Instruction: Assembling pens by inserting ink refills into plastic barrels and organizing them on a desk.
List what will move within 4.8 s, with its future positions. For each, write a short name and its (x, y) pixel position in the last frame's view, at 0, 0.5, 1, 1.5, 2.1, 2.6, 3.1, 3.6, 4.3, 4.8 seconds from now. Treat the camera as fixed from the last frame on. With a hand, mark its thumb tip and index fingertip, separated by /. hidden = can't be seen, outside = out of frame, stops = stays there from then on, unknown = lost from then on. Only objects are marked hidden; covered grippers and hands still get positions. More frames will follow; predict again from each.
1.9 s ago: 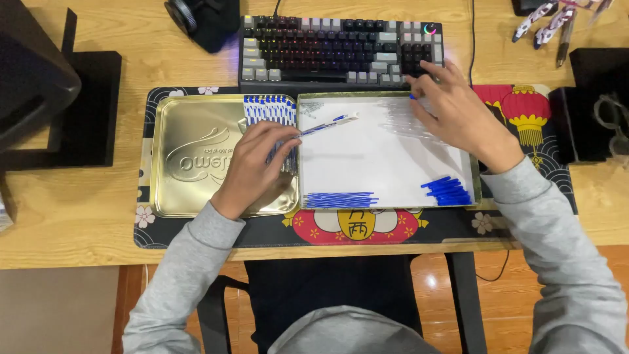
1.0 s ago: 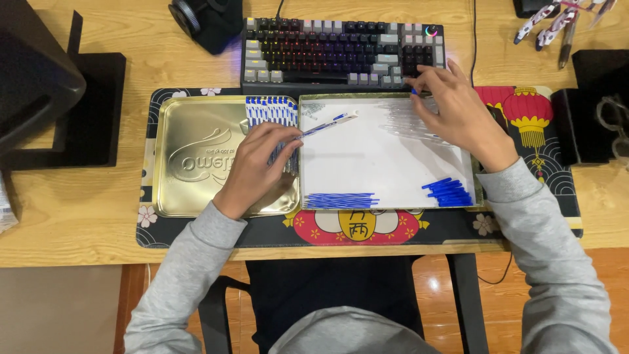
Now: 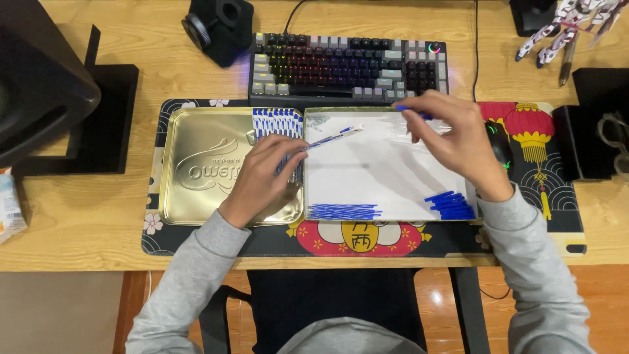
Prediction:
clear pen barrel with white clip: (323, 141) (328, 145) (329, 146) (332, 149) (336, 158) (339, 165) (341, 174) (339, 176) (348, 166) (355, 163)
blue pen plunger: (413, 111) (393, 133) (392, 141) (390, 145) (389, 158) (378, 172) (374, 190) (373, 191) (389, 166) (395, 156)
left hand: (302, 157)/(309, 145) (302, 156)/(309, 144) (304, 157)/(310, 145) (304, 157)/(310, 147) (309, 165)/(316, 154) (310, 164)/(317, 156) (310, 165)/(317, 159) (311, 167)/(319, 160) (317, 171)/(324, 165) (321, 175)/(327, 166)
right hand: (399, 114)/(394, 112) (386, 137)/(376, 130) (384, 144)/(373, 139) (379, 151)/(371, 144) (362, 182)/(348, 156) (364, 183)/(347, 171) (357, 193)/(348, 184) (358, 202)/(342, 179) (359, 171)/(342, 167) (359, 166)/(351, 165)

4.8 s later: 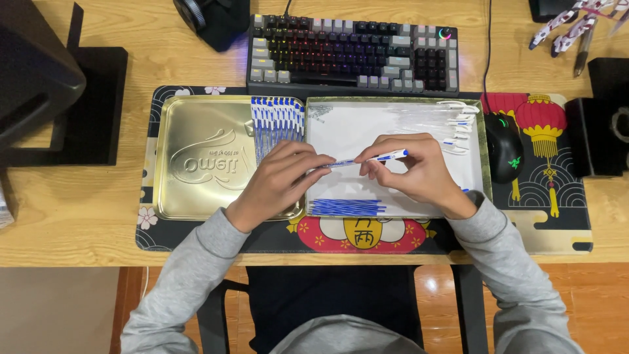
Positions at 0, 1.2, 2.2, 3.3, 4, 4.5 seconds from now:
clear pen barrel with white clip: (362, 160) (234, 140) (247, 134) stops
blue pen plunger: (405, 153) (239, 103) hidden hidden hidden hidden
left hand: (324, 172)/(331, 163) (234, 170)/(229, 158) (258, 158)/(244, 136) (263, 159)/(246, 135) (261, 159)/(248, 134) (258, 157)/(247, 134)
right hand: (365, 164)/(357, 163) (365, 152)/(347, 149) (366, 154)/(346, 162) (361, 160)/(341, 170) stops

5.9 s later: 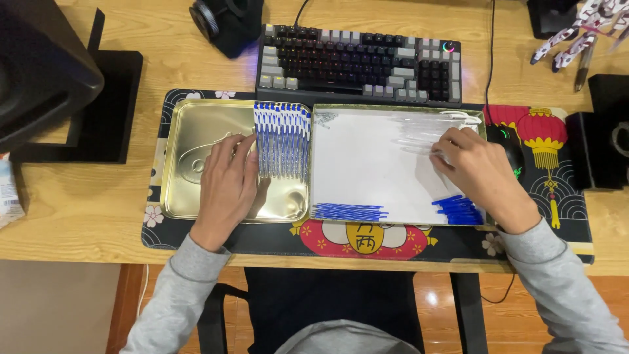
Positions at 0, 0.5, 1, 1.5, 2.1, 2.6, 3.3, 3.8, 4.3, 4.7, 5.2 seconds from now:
clear pen barrel with white clip: (435, 153) (424, 148) (348, 148) (340, 146) (332, 136) (334, 132) (332, 129) (330, 125) (331, 125) (335, 130) (333, 131)
small metal spring: hidden hidden hidden hidden hidden hidden hidden (329, 177) (343, 154) (380, 120) (375, 127)
left hand: (253, 154)/(255, 136) (253, 148)/(262, 130) (322, 158)/(327, 143) (311, 148)/(318, 139) (307, 141)/(313, 132) (309, 142)/(317, 131) (307, 140)/(312, 131) (304, 138)/(310, 126) stops
right hand: (435, 153)/(444, 152) (422, 154)/(431, 147) (352, 154)/(346, 149) (352, 152)/(344, 126) (333, 172)/(321, 145) (332, 169)/(324, 139) (353, 152)/(353, 149) (333, 177)/(328, 171) (347, 160)/(341, 153) (386, 119)/(384, 110) (381, 127)/(378, 120)

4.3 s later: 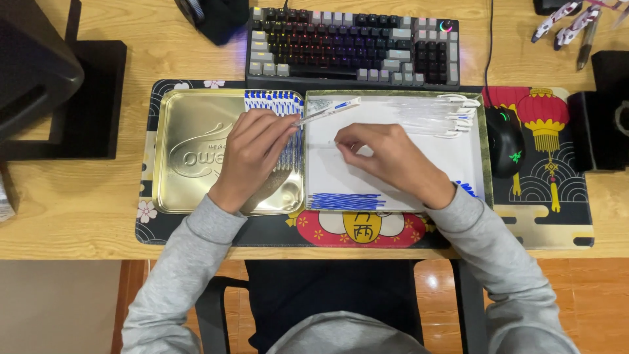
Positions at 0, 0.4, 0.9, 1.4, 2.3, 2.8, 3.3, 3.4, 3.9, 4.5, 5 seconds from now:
clear pen barrel with white clip: (321, 114) (325, 119) (324, 121) (324, 121) (316, 111) (314, 104) (312, 103) (313, 103) (324, 116) (317, 109) (317, 110)
small metal spring: (336, 144) (374, 107) (369, 115) (367, 118) hidden hidden hidden hidden hidden hidden hidden
thin blue ink refill: hidden hidden hidden hidden hidden hidden (338, 193) (345, 186) (429, 112) (396, 105) (401, 109)
right hand: (341, 150)/(334, 142) (380, 106)/(377, 97) (375, 114)/(371, 107) (374, 116)/(370, 110) (351, 167)/(342, 156) (354, 200)/(355, 197) (359, 199)/(363, 199) (362, 196)/(366, 195) (407, 121)/(411, 116) (403, 110)/(401, 104) (404, 112)/(402, 105)

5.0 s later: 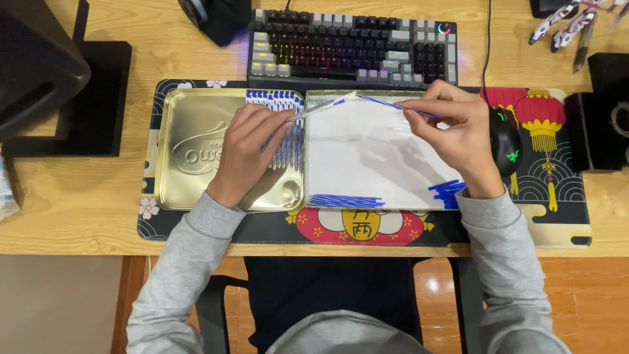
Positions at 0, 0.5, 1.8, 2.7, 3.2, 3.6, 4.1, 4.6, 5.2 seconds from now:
clear pen barrel with white clip: (317, 108) (327, 130) (320, 114) (328, 123) (330, 126) stops
thin blue ink refill: (400, 107) (363, 129) (317, 115) (323, 124) stops
blue pen plunger: hidden hidden (446, 161) (393, 118) (396, 116) (395, 123) (395, 122) (394, 125) (395, 127)
left hand: (290, 124)/(296, 113) (300, 135)/(307, 129) (295, 129)/(298, 119) (298, 135)/(302, 128) stops
right hand: (403, 110)/(401, 103) (378, 160)/(371, 103) (436, 167)/(434, 157) (383, 119)/(373, 110) (386, 117)/(375, 109) (384, 123)/(373, 118) (383, 125)/(372, 117) (383, 126)/(373, 117) (381, 130)/(371, 125)

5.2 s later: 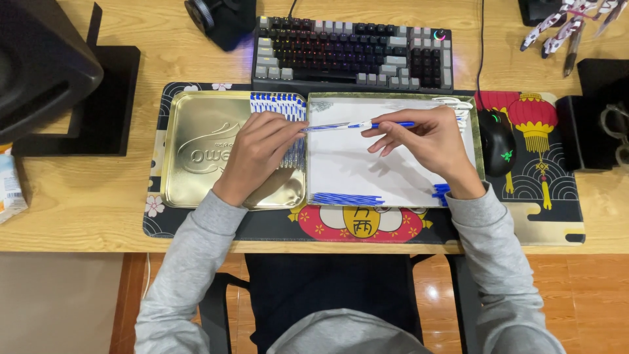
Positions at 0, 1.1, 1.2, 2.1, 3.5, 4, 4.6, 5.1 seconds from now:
clear pen barrel with white clip: (330, 127) (328, 131) (328, 131) (330, 132) (342, 140) (344, 140) (344, 146) (349, 151)
thin blue ink refill: (326, 127) (325, 131) (324, 131) (327, 132) (337, 140) (340, 141) (339, 146) (343, 151)
blue pen plunger: (394, 125) (393, 129) (392, 128) (393, 131) (396, 136) (396, 137) (388, 150) (392, 150)
left hand: (301, 134)/(308, 125) (298, 135)/(305, 129) (298, 135)/(305, 129) (299, 134)/(306, 129) (313, 147)/(321, 141) (314, 148)/(322, 140) (317, 149)/(325, 140) (321, 156)/(329, 148)
right hand: (380, 127)/(371, 123) (382, 131)/(370, 127) (382, 131)/(371, 127) (382, 136)/(371, 132) (412, 115)/(366, 123) (411, 117)/(386, 124) (401, 146)/(344, 140) (369, 161)/(356, 149)

